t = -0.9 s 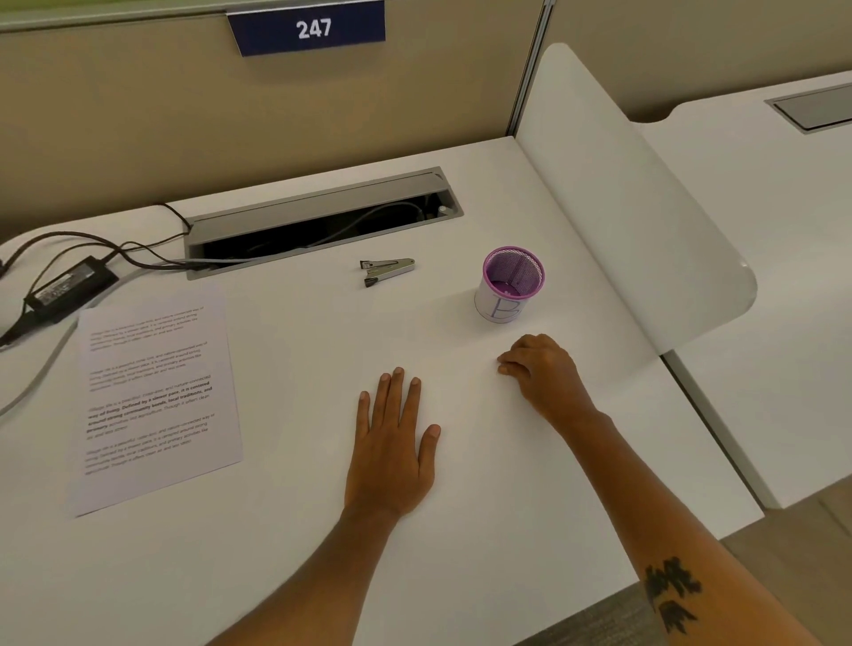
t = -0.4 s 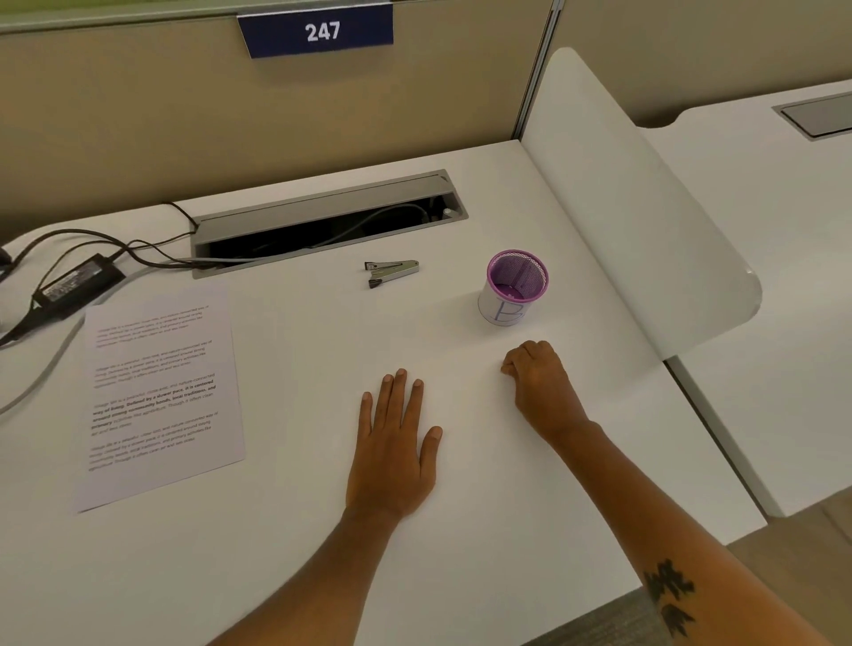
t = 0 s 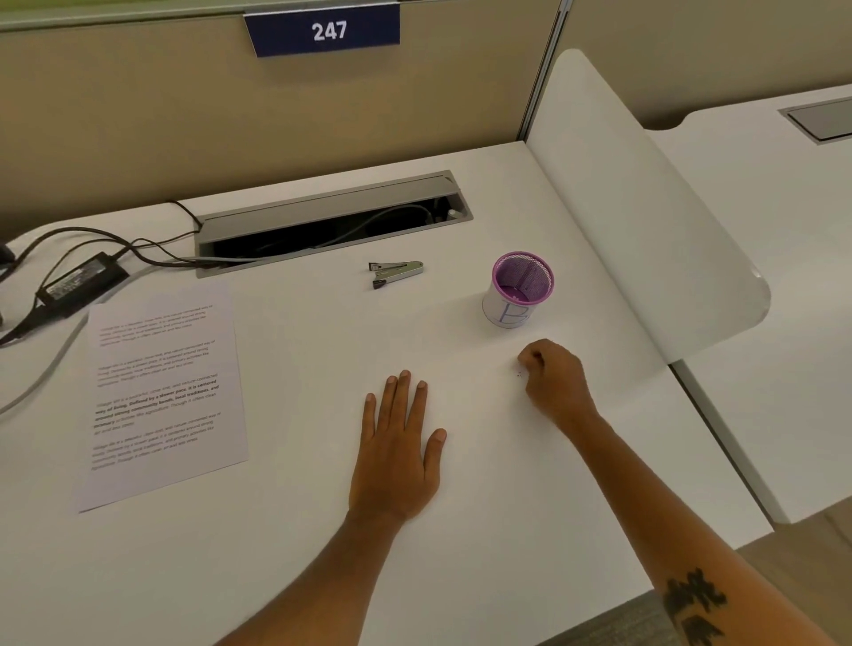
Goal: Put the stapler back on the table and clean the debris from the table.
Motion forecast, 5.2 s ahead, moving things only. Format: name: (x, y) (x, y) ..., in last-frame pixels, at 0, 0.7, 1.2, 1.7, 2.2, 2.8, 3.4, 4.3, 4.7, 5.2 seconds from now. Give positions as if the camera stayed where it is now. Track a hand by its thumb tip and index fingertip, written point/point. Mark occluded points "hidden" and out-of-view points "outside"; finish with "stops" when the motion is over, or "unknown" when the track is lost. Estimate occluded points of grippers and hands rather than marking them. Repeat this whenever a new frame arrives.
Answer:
small bent staple: (520, 360) (531, 272) hidden hidden hidden hidden hidden hidden hidden hidden
small bent staple: hidden (513, 368) (513, 368) (513, 368) (513, 368) (513, 368) (501, 367) (498, 369) (511, 352) (529, 271)
right hand: (538, 366)/(528, 370) (538, 269)/(545, 280) (548, 278)/(534, 272) (512, 390)/(536, 359) (507, 397)/(533, 358) (509, 375)/(509, 357) (502, 370)/(504, 363) (511, 365)/(508, 370) (531, 354)/(524, 362) (541, 272)/(539, 279)

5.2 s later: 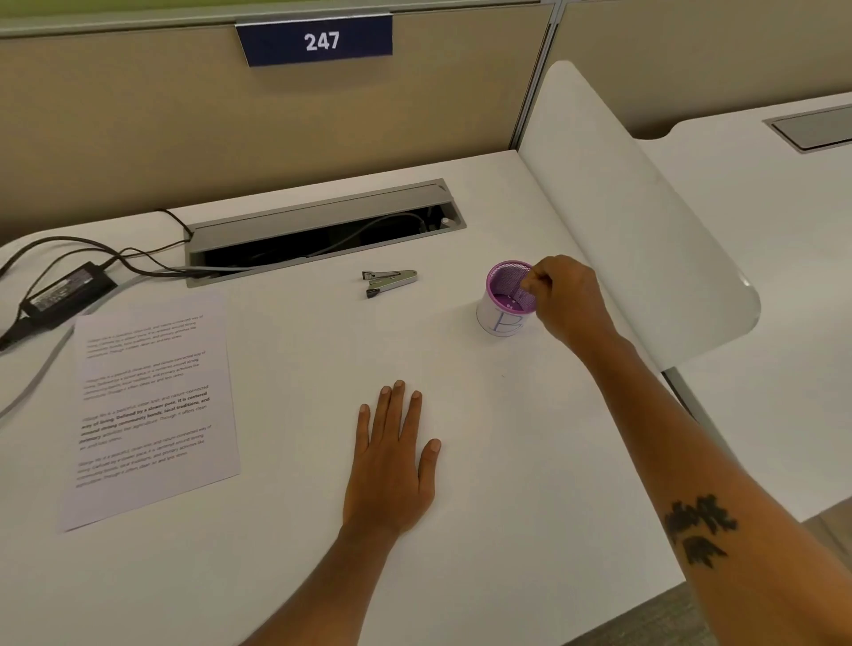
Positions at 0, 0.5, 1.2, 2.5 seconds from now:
small bent staple: (514, 382) (514, 382) (507, 377) (529, 273)
right hand: (535, 281)/(533, 288) (542, 288)/(530, 281) (509, 382)/(510, 379) (542, 279)/(533, 283)

